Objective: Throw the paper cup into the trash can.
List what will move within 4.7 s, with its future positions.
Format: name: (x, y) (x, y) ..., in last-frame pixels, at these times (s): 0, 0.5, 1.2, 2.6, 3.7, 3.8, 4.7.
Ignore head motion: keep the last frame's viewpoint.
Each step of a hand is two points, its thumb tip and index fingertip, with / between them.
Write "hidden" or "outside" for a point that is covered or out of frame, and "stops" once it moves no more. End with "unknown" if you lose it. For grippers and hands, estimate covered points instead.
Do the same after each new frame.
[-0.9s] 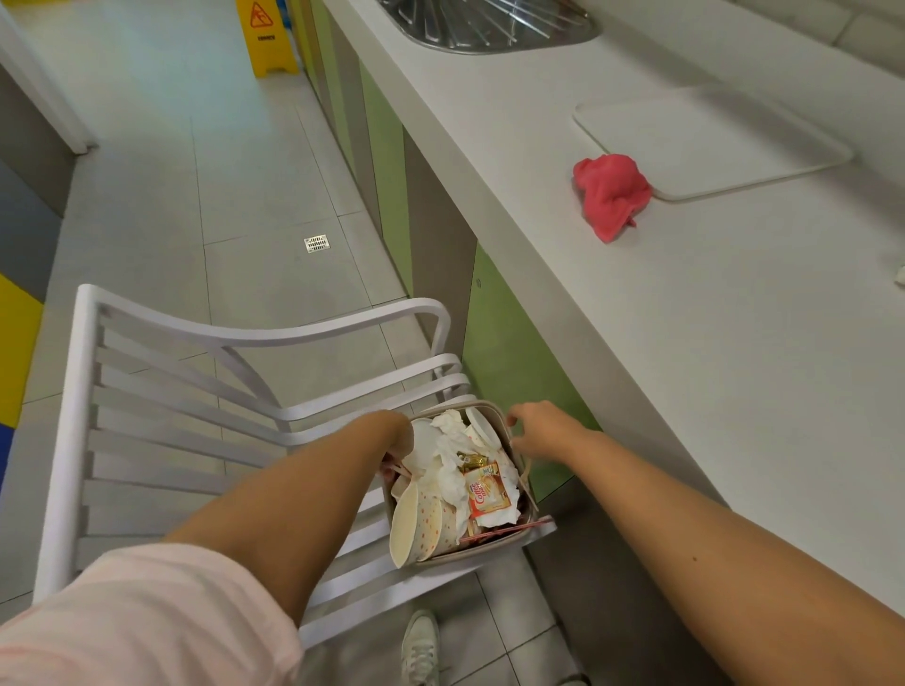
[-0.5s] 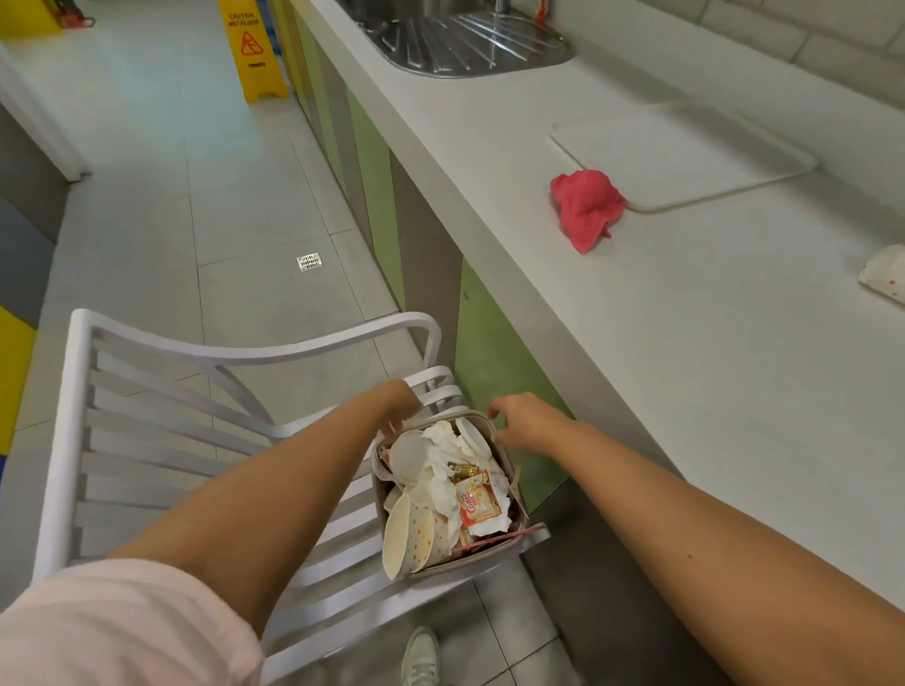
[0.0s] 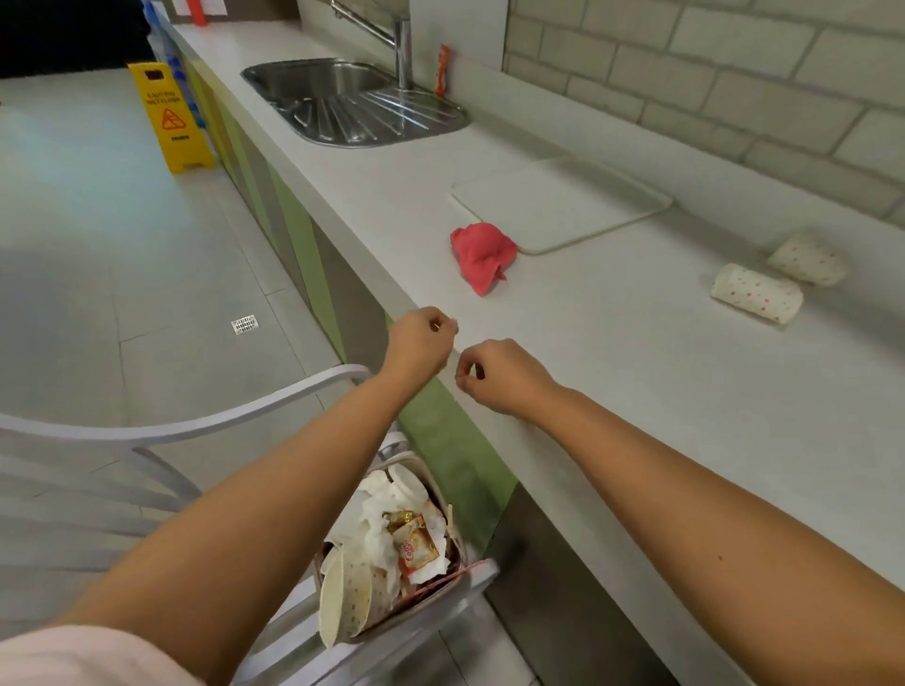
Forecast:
polka-dot paper cup: (756, 294) (756, 294) (716, 295) (626, 219) (308, 422) (307, 451) (388, 499)
polka-dot paper cup: (809, 260) (809, 260) (809, 260) (676, 250) (319, 460) (317, 489) (401, 534)
left hand: (448, 319)/(454, 332) (647, 302)/(636, 285) (750, 295)/(752, 245) (643, 180)/(641, 188) (308, 444)/(298, 441) (307, 470)/(292, 472) (393, 490)/(360, 467)
right hand: (463, 372)/(457, 377) (676, 331)/(664, 333) (760, 285)/(768, 289) (665, 279)/(676, 206) (355, 443)/(338, 396) (347, 457)/(332, 420) (404, 490)/(396, 464)

